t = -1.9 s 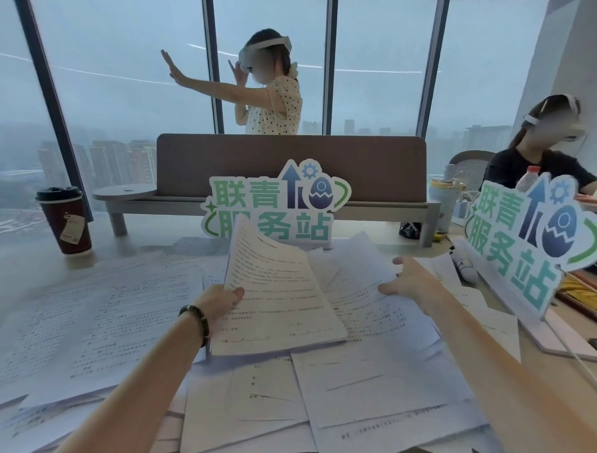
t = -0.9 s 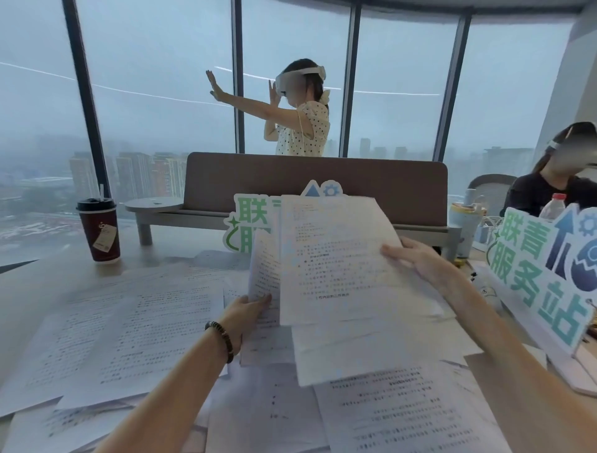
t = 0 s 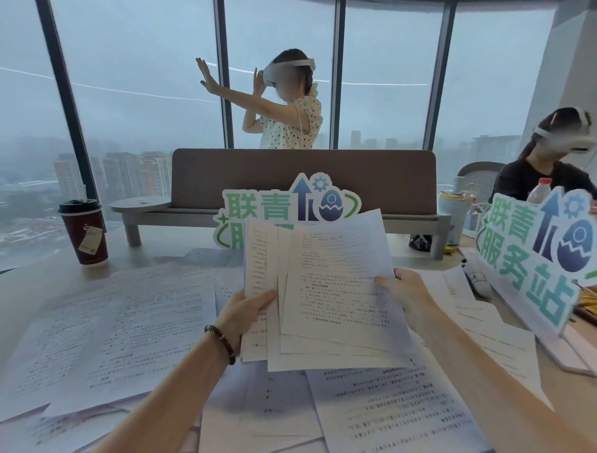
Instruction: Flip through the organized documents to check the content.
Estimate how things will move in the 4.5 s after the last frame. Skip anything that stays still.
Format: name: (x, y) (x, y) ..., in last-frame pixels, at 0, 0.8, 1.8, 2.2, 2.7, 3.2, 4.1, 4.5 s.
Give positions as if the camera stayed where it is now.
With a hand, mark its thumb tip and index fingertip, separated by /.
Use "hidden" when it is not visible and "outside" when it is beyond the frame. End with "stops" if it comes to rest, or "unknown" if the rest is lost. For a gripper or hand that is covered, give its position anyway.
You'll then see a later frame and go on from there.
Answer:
stack of printed documents: (303, 292) (312, 292) (314, 253) (310, 257) (309, 259) (312, 261) (293, 315) (294, 316)
bunch of printed form sheets: (338, 294) (326, 294) (317, 255) (312, 258) (311, 259) (314, 261) hidden hidden
bunch of printed text sheets: (387, 402) (387, 402) (387, 402) (387, 402) (387, 402) (387, 402) (388, 374) (395, 369)
left hand: (275, 293)/(281, 293) (283, 289)/(286, 287) (284, 280)/(287, 274) (284, 283)/(287, 279) (282, 285)/(288, 278) (287, 288)/(290, 279) (263, 308)/(262, 318) (263, 308)/(262, 318)
right hand: (372, 282)/(372, 282) (357, 288)/(355, 283) (342, 260)/(364, 228) (342, 254)/(361, 227) (345, 199)/(354, 155) (354, 197)/(381, 154) (382, 314)/(398, 303) (373, 316)/(386, 284)

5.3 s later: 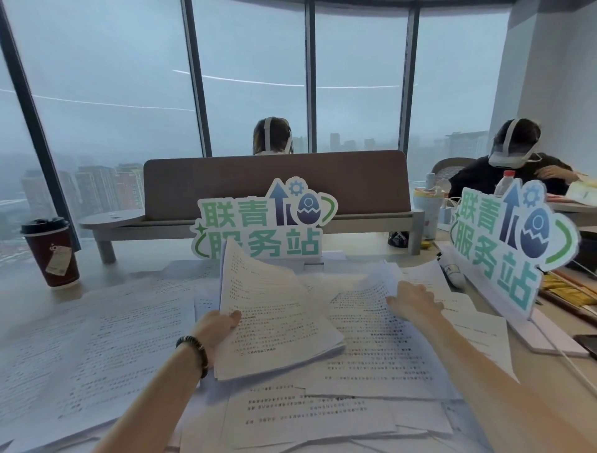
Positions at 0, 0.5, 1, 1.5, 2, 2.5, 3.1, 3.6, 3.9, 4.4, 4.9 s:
stack of printed documents: (272, 318) (275, 318) (275, 314) (277, 320) (278, 322) (244, 311) (295, 308) (291, 259) (289, 246) (287, 265) (288, 271)
bunch of printed text sheets: (373, 336) (378, 335) (378, 329) (377, 323) (366, 285) (322, 269) (302, 310) (294, 260) (288, 244) (284, 258) (284, 267)
left hand: (240, 317)/(242, 322) (243, 316)/(247, 323) (243, 315)/(247, 320) (247, 318)/(250, 321) (251, 318)/(254, 323) (247, 287)/(248, 299) (267, 305)/(267, 300) (254, 274)/(262, 272) (259, 264)/(266, 258) (263, 289)/(264, 279) (260, 297)/(266, 284)
right hand: (391, 295)/(399, 294) (386, 300)/(403, 297) (389, 294)/(393, 291) (382, 294)/(402, 281) (359, 253)/(362, 253) (350, 248)/(348, 248) (331, 295)/(324, 294) (335, 253)/(335, 246) (327, 243)/(337, 227) (323, 187)/(337, 125) (327, 196)/(328, 159)

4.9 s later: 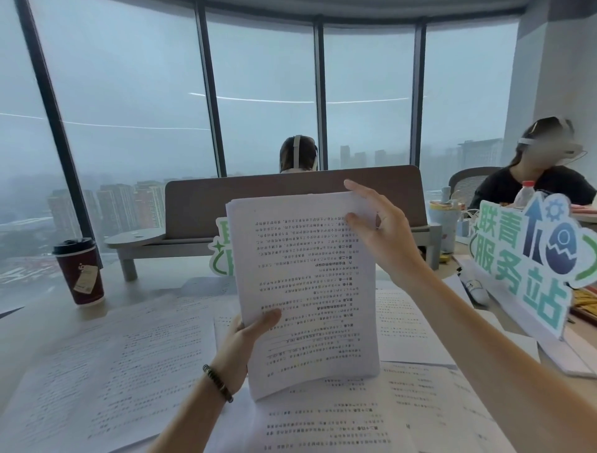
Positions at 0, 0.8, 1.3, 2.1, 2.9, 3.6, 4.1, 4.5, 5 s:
stack of printed documents: (308, 291) (285, 338) (287, 336) (283, 335) (283, 343) (286, 337) (290, 332) (294, 342) (287, 344)
bunch of printed text sheets: (326, 420) (326, 420) (338, 418) (383, 384) (399, 370) (401, 370) (406, 365) (407, 349) (396, 299)
left hand: (281, 317)/(286, 303) (254, 333)/(256, 339) (258, 333)/(259, 341) (252, 336)/(252, 340) (255, 337)/(254, 345) (258, 335)/(259, 341) (262, 333)/(267, 332) (266, 339)/(272, 340) (264, 336)/(270, 337)
right hand: (345, 216)/(345, 181) (364, 321)/(374, 317) (345, 323)/(361, 304) (393, 302)/(399, 299) (398, 315)/(404, 307) (391, 319)/(420, 293) (393, 309)/(414, 307) (387, 306)/(391, 307) (365, 230)/(357, 229)

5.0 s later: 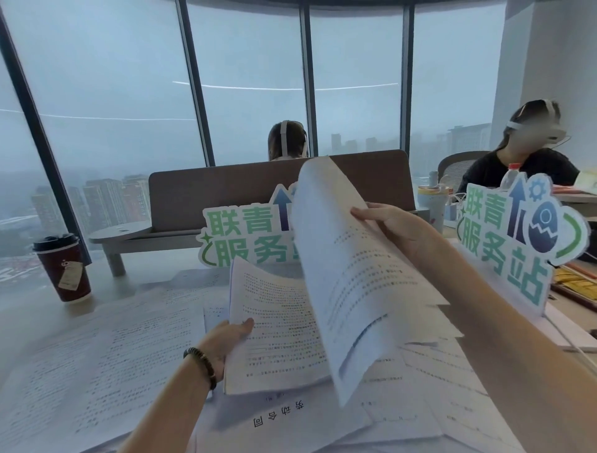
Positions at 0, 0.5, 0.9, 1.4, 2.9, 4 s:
stack of printed documents: (277, 332) (255, 330) (259, 323) (309, 319) (294, 263) (293, 270)
bunch of printed text sheets: (364, 276) (330, 315) (334, 308) (327, 319) (297, 262) (294, 270)
left hand: (253, 325)/(260, 325) (270, 310)/(279, 312) (266, 316)/(274, 319) (257, 304)/(263, 309) (269, 288)/(274, 287) (270, 298)/(274, 294)
right hand: (351, 215)/(344, 214) (356, 285)/(363, 278) (367, 275)/(370, 279) (359, 280)/(362, 294) (329, 262)/(339, 245) (326, 210)/(338, 158)

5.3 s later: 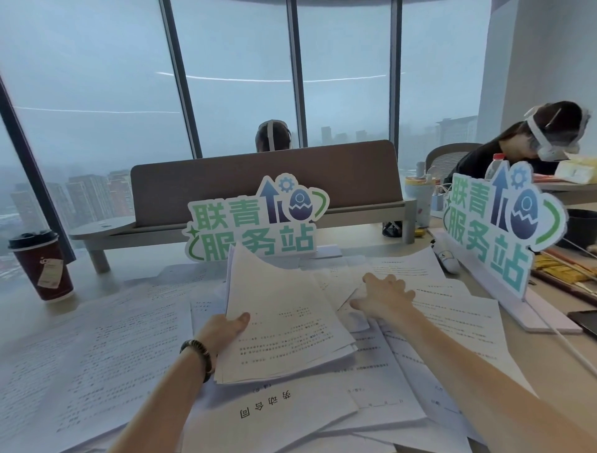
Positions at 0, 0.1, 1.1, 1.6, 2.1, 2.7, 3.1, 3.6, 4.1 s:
stack of printed documents: (282, 320) (281, 320) (280, 315) (280, 315) (281, 314) (282, 314) (279, 319) (281, 320) (259, 318)
bunch of printed contract sheets: (373, 360) (374, 360) (370, 344) (370, 345) (366, 335) (370, 334) (361, 310) (351, 266) (323, 248)
left hand: (252, 315)/(248, 327) (252, 316)/(249, 327) (248, 312)/(251, 322) (249, 313)/(252, 323) (250, 312)/(254, 322) (250, 313)/(256, 322) (249, 316)/(253, 324) (250, 315)/(250, 322) (251, 306)/(256, 317)
right hand: (350, 301)/(366, 283) (350, 301)/(371, 289) (367, 299)/(375, 297) (356, 302)/(368, 297) (360, 287)/(374, 288) (360, 291)/(371, 296) (344, 250)/(349, 253) (323, 192)/(328, 195) (344, 175)/(344, 184)

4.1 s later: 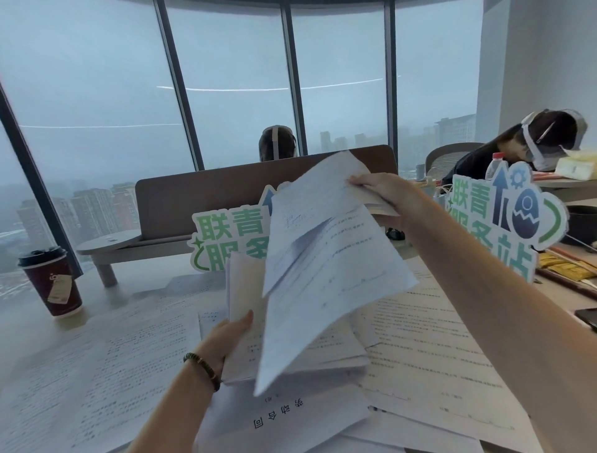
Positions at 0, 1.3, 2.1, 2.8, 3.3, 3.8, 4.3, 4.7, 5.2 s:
stack of printed documents: (266, 327) (293, 325) (299, 322) (302, 306) (283, 209) (282, 244) (283, 263) (282, 267) (283, 270)
bunch of printed contract sheets: (326, 257) (321, 325) (317, 331) (307, 315) (286, 209) (283, 244) (285, 263) (284, 267) (285, 270)
left hand: (258, 315)/(264, 326) (269, 321)/(277, 318) (253, 313)/(262, 316) (267, 299)/(273, 293) (251, 237)/(256, 231) (253, 261)/(256, 255) (256, 271)/(257, 260) (253, 273)/(257, 260) (264, 287)/(265, 278)
right hand: (345, 183)/(345, 191) (345, 299)/(346, 290) (334, 293)/(333, 285) (332, 270)/(328, 260) (331, 204)/(330, 186) (323, 212)/(326, 207) (321, 216)/(326, 206) (314, 181)/(337, 131) (320, 258)/(320, 248)

